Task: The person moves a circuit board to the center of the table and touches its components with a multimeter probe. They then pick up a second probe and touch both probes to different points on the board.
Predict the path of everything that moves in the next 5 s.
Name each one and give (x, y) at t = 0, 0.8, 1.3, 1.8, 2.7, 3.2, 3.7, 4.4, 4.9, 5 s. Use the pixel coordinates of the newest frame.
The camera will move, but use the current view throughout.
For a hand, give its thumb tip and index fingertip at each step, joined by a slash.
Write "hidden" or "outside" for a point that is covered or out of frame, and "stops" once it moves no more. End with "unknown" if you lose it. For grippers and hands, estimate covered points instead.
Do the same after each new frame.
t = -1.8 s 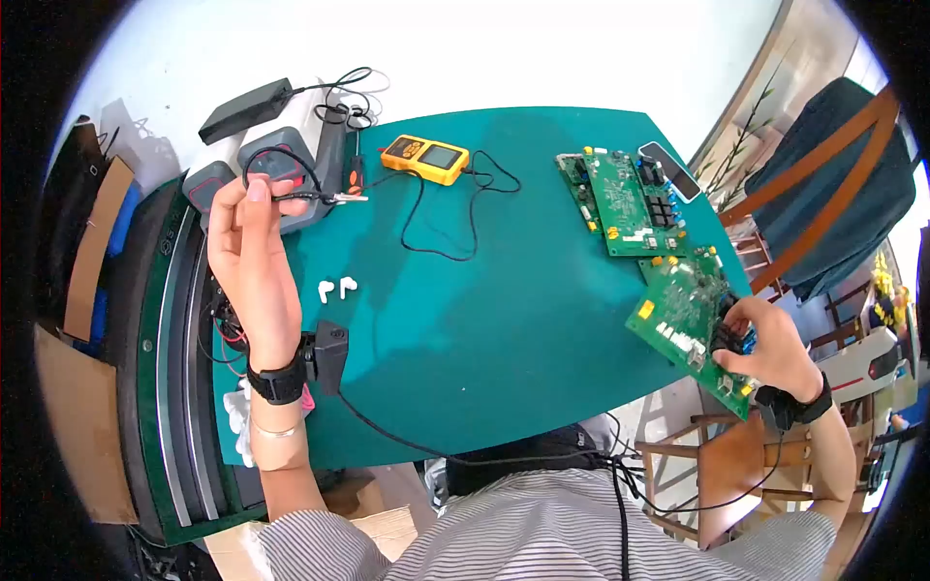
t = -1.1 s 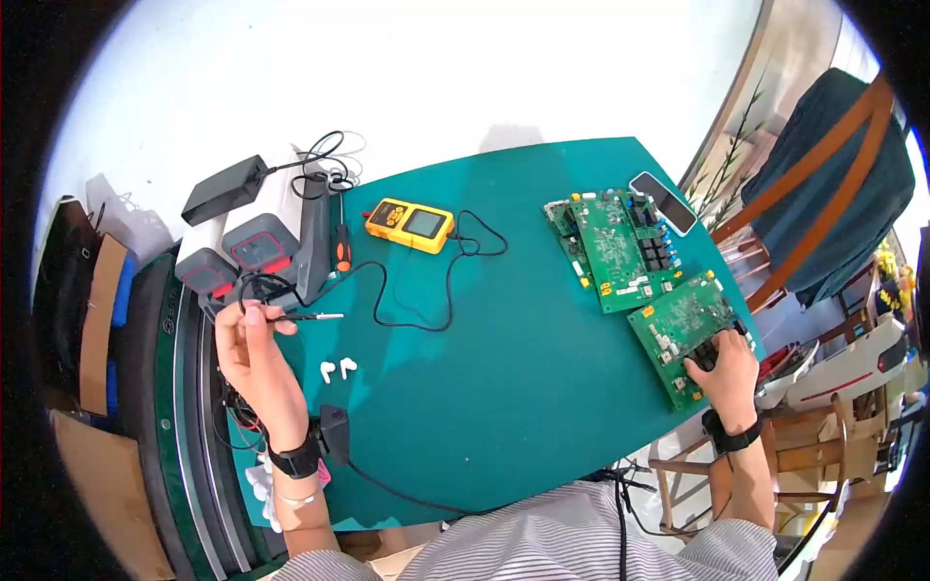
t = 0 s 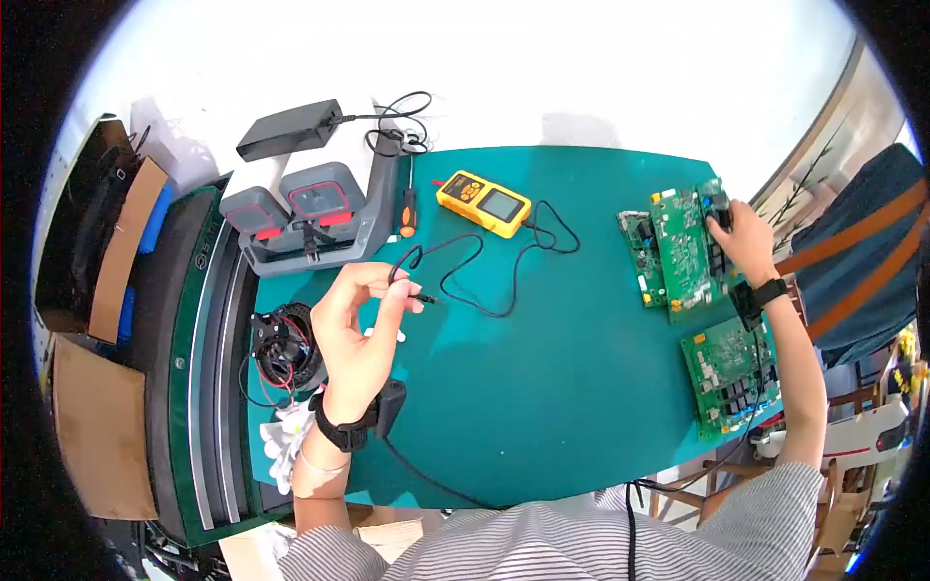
green circuit board: (693, 250) (564, 384) (571, 380) stops
black meter probe with metal tip: (418, 296) (459, 309) (482, 317) (492, 339) (477, 333) (468, 331) (456, 325) (454, 324) (461, 327) (462, 326)
right hand: (712, 221)/(732, 216) (555, 366)/(553, 336) (657, 260)/(671, 239) (714, 239)/(733, 219) (713, 242)/(733, 235) (715, 243)/(734, 229) (745, 229)/(750, 231) (768, 244)/(750, 238) (764, 241)/(750, 241) (746, 235)/(747, 240)

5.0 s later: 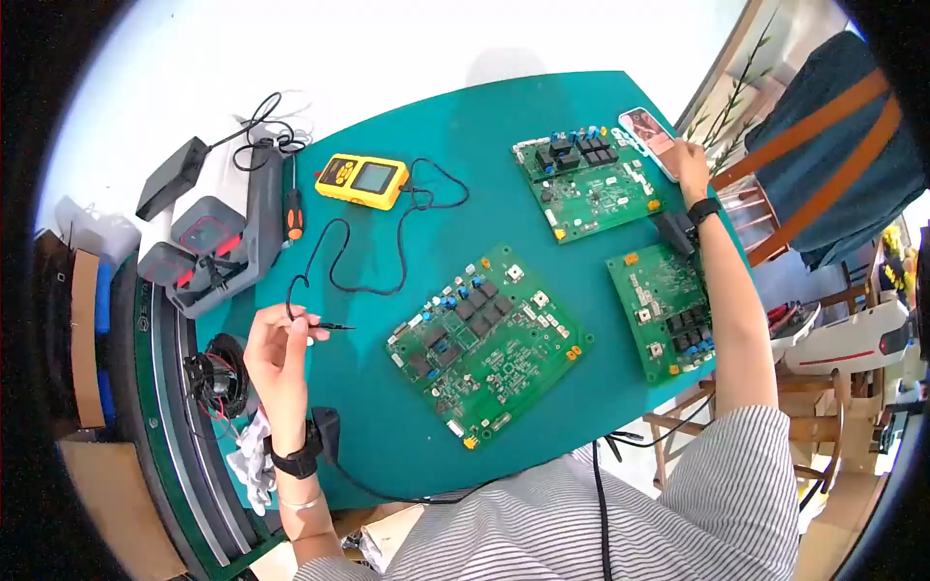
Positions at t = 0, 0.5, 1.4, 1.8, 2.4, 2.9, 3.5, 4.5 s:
black meter probe with metal tip: (325, 325) (335, 344) (357, 385) (419, 411) (396, 416) (390, 379) (403, 312) (425, 309)
left hand: (299, 319)/(301, 311) (312, 339)/(313, 330) (365, 396)/(360, 384) (420, 424)/(421, 410) (400, 425)/(397, 419) (395, 388)/(395, 374) (402, 322)/(405, 305) (423, 318)/(423, 299)
right hand: (680, 139)/(685, 145) (646, 158)/(674, 145) (639, 138)/(650, 104) (583, 386)/(577, 347) (665, 404)/(642, 389) (674, 387)/(656, 383) (671, 367)/(652, 356) (441, 322)/(430, 300)

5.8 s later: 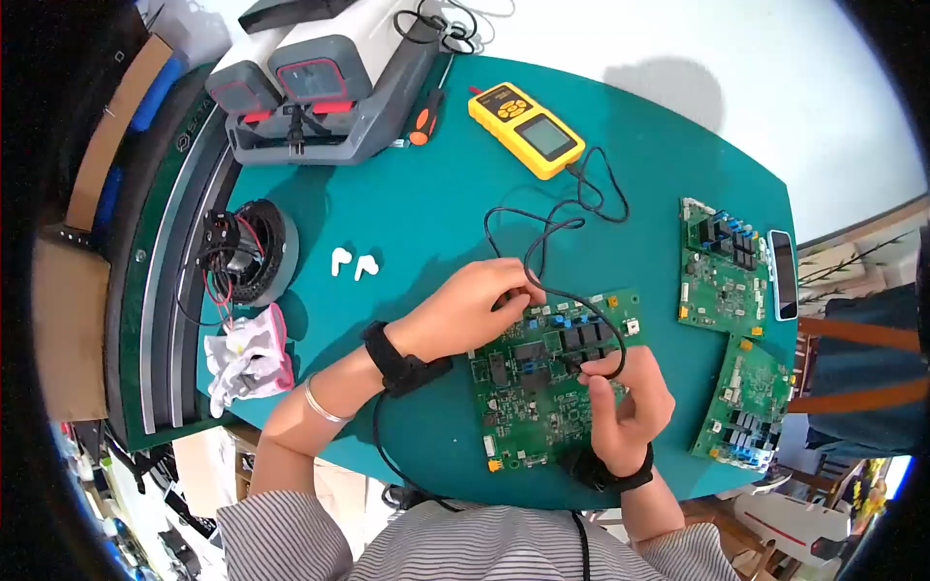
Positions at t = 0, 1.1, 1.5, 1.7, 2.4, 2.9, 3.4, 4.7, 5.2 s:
black meter probe with metal tip: (589, 373) (496, 441) (531, 406) (566, 378) (567, 368) (564, 376) (567, 368) (558, 360) (558, 364)
right hand: (588, 375)/(591, 370) (506, 453)/(516, 442) (538, 419)/(547, 416) (600, 386)/(598, 383) (610, 391)/(605, 384) (600, 403)/(600, 403) (612, 395)/(601, 387) (563, 366)/(558, 352) (562, 370)/(559, 362)

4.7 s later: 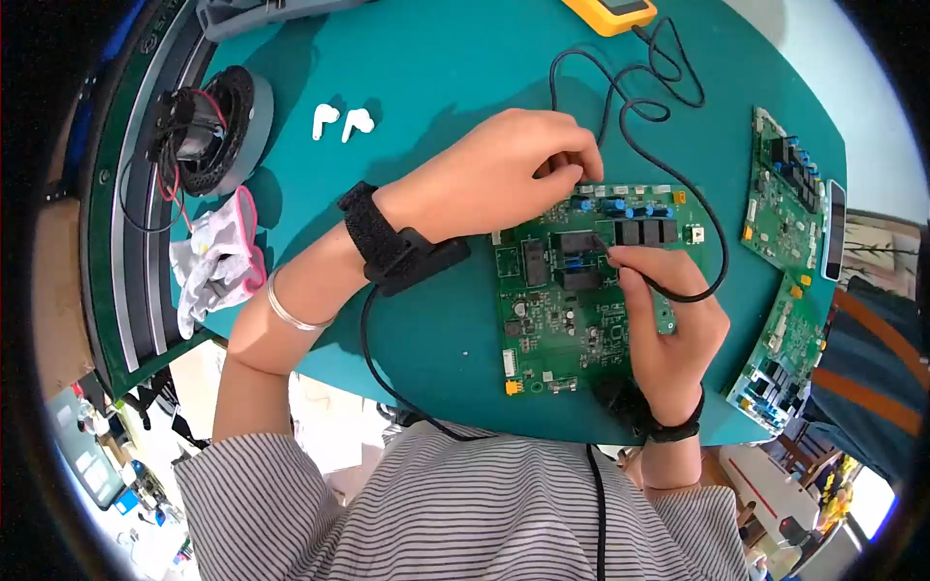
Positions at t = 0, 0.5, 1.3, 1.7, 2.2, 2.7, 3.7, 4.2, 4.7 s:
green circuit board: (599, 289) (599, 289) (599, 289) (599, 289) (599, 289) (599, 289) (610, 297) (609, 291) (598, 250)
black meter probe with metal tip: (619, 263) (619, 268) (616, 269) (640, 270) (619, 263) (641, 272) (750, 377) (724, 414) (722, 421)
left hand: (577, 173)/(587, 171) (576, 174)/(586, 171) (575, 172)/(588, 172) (576, 174)/(588, 171) (574, 174)/(586, 172) (572, 176)/(585, 171) (663, 256)/(708, 238) (624, 289)/(696, 267) (621, 246)/(679, 203)
right hand: (622, 272)/(624, 252) (621, 277)/(622, 266) (619, 281)/(619, 269) (638, 290)/(641, 276) (623, 279)/(623, 267) (644, 289)/(650, 277) (744, 372)/(764, 385) (713, 414)/(731, 424) (711, 421)/(726, 432)

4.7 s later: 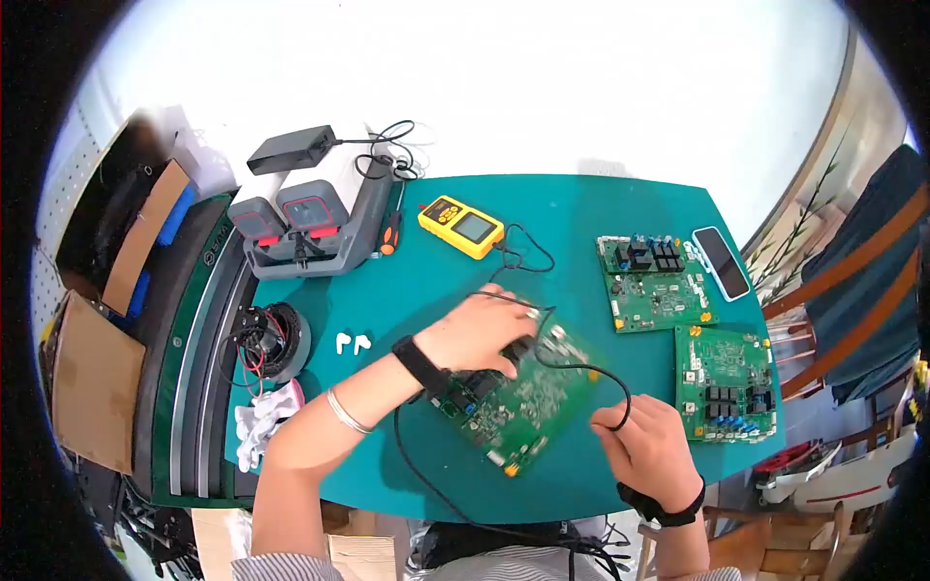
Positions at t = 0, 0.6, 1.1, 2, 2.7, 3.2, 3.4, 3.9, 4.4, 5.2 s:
green circuit board: (516, 385) (474, 352) (500, 388) (515, 410) (528, 358) stops
black meter probe with metal tip: (602, 423) (534, 452) (488, 465) (555, 431) (519, 342) (487, 241) (474, 255) (476, 268) (476, 274) (480, 284)
left hand: (512, 370)/(532, 331) (458, 350)/(438, 313) (447, 416)/(443, 376) (463, 465)/(500, 414) (531, 420)/(535, 374) (489, 297)/(492, 282) (476, 272)/(484, 264) (466, 271)/(477, 268) stops
right hand: (599, 429)/(606, 425) (534, 461)/(536, 452) (491, 474)/(490, 464) (552, 437)/(558, 429) (519, 348)/(521, 342) (479, 238)/(492, 246) (467, 252)/(483, 257) (465, 267)/(479, 275) stops

